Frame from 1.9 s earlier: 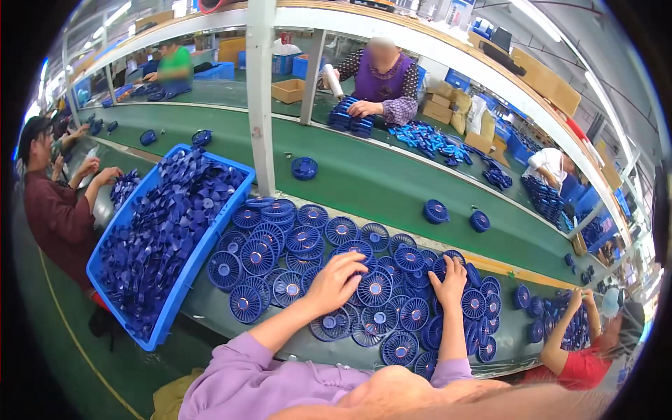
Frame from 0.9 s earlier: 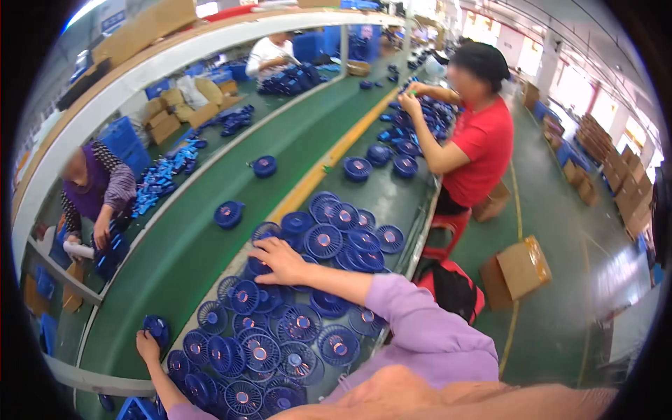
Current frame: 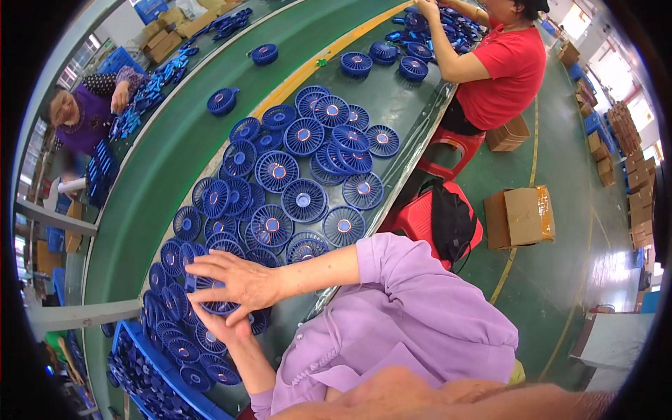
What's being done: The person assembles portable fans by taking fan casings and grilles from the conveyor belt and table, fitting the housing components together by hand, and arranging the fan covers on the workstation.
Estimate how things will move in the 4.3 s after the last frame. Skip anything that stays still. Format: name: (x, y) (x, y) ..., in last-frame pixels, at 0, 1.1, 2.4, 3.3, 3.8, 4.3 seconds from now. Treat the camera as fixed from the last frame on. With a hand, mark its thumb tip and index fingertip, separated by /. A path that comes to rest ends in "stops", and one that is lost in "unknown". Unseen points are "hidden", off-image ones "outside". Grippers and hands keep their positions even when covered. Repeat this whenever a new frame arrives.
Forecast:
blue round fan casing: (207, 283) (191, 137) (230, 117) (224, 99) (222, 108) (222, 108)
blue round fan grille: (216, 290) (194, 129) (229, 114) (224, 95) (222, 104) (222, 104)
left hand: (189, 297)/(198, 271) (261, 281)/(254, 269) (322, 268)/(320, 251) (325, 270)/(327, 260) (320, 274)/(321, 266) (318, 272)/(321, 263)
right hand: (233, 321)/(195, 296) (228, 162)/(222, 151) (320, 223)/(309, 205) (240, 114)/(237, 101) (373, 128)/(378, 107) (380, 138)/(388, 120)

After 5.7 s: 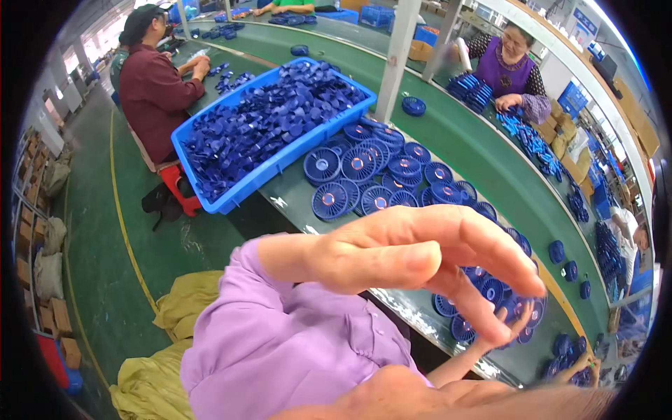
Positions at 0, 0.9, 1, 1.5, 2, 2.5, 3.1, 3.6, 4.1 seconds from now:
blue round fan casing: (414, 106) (414, 106) (414, 106) (414, 106) (414, 106) (414, 106) (414, 106) (475, 146) (521, 168)
blue round fan grille: (511, 313) hidden hidden hidden (468, 232) (481, 237) (484, 235) (480, 236) (492, 239)
left hand: (437, 259)/(524, 261) (379, 155)/(492, 166) (394, 155)/(494, 160) (402, 169)/(479, 167) (396, 133)/(413, 122) (440, 161)/(448, 156) (437, 132)/(434, 122) (442, 138)/(439, 134) (458, 150)/(464, 157)
right hand: (507, 306)/(528, 304) (456, 263)/(488, 243) (454, 257)/(484, 234) (447, 256)/(473, 237) (440, 255)/(468, 236) (436, 255)/(465, 234) (430, 254)/(460, 231) (427, 258)/(455, 236) (439, 252)/(471, 233)

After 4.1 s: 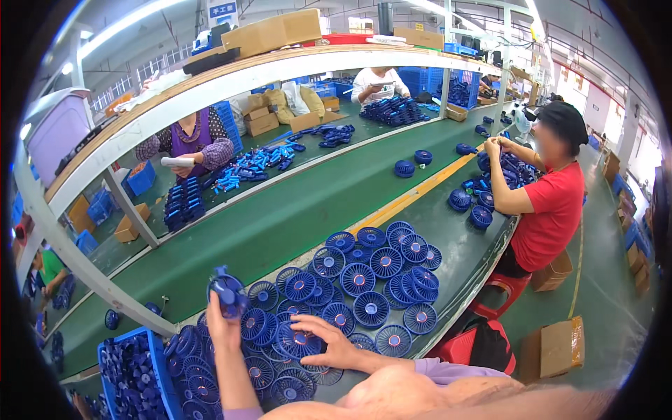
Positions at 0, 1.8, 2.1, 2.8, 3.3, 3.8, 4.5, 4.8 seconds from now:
blue round fan casing: (227, 294) (259, 358) (256, 320) (352, 195) stops
blue round fan grille: (299, 338) (270, 350) (259, 314) (352, 192) stops
blue round fan casing: (152, 311) (152, 311) (152, 311) (152, 311) (186, 305) (227, 331) (239, 332) (244, 309)
blue round fan grille: hidden hidden hidden (310, 280) (315, 272) (270, 288) (261, 302) (257, 289)
left hand: (213, 290)/(223, 283) (245, 367)/(235, 354) (269, 356)/(241, 338) (200, 302)/(192, 285) (191, 284)/(188, 279) (225, 303)/(233, 293) (238, 333)/(223, 324) (239, 313)/(226, 303)
right hand: (304, 362)/(294, 326) (264, 376)/(246, 342) (253, 331)/(239, 305) (300, 302)/(289, 278) (308, 298)/(293, 275) (261, 331)/(230, 302) (252, 337)/(238, 314) (244, 302)/(231, 290)

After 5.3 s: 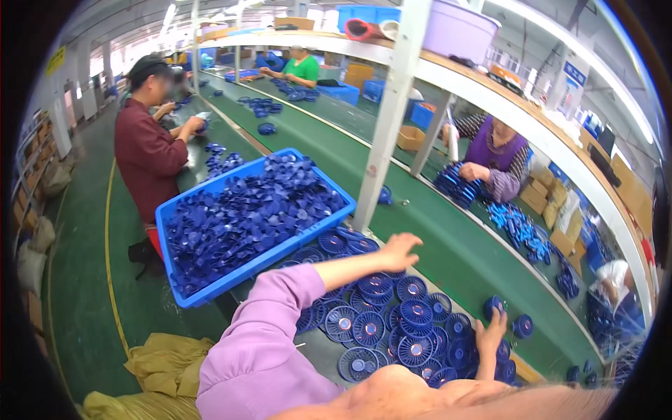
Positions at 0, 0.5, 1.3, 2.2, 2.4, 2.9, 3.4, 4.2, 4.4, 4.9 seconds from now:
blue round fan casing: (384, 195) (376, 191) (413, 237) (456, 342) (457, 346) (449, 325) (537, 324) stops
blue round fan grille: hidden (465, 298) (545, 311) (484, 363) (481, 363) (467, 335) (547, 329) (536, 318) stops
blue round fan grille: hidden hidden hidden hidden hidden hidden hidden (489, 347) (488, 336) (475, 332)
left hand: (414, 258)/(418, 241) (390, 209)/(390, 194) (400, 227)/(402, 224) (420, 293)/(436, 300) (412, 301)/(427, 297) (417, 296)/(416, 274) (404, 358)/(419, 351) (401, 365)/(417, 358) stops
right hand: (476, 323)/(492, 307) (440, 331)/(456, 314) (485, 312)/(476, 301) (406, 338)/(448, 305) (411, 342)/(447, 307) (433, 292)/(416, 284) (490, 313)/(506, 305) (481, 346)/(495, 337) (479, 334)/(493, 322) (479, 331)/(482, 319)

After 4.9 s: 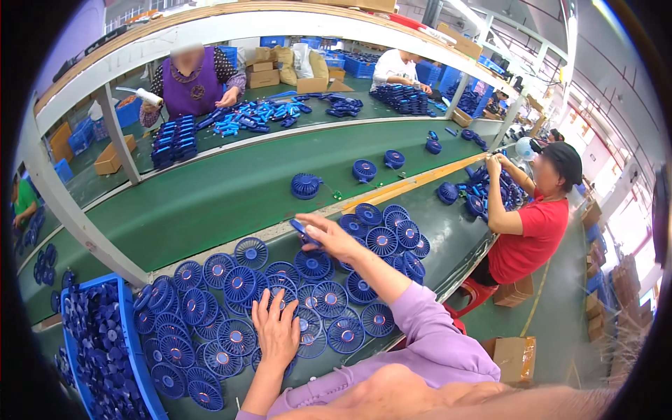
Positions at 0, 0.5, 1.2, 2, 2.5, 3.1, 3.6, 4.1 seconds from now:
blue round fan grille: (304, 232) (286, 267) (279, 267) (278, 268) (278, 268) (284, 266) stops
right hand: (306, 229)/(297, 216) (289, 263)/(272, 259) (278, 265)/(267, 267) (279, 264)/(265, 268) (279, 263)/(267, 268) (284, 263)/(270, 265) (289, 259)/(275, 264) (289, 254)/(275, 260)

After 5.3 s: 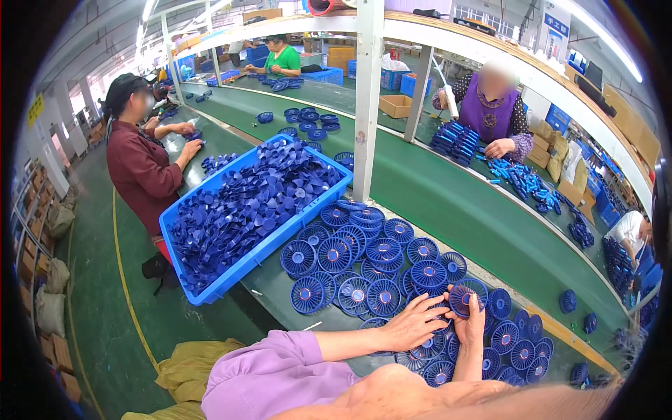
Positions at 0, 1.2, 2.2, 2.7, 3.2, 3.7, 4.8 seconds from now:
blue round fan grille: (463, 301) (463, 301) (463, 301) (463, 301) (462, 301) (462, 301) (458, 250)

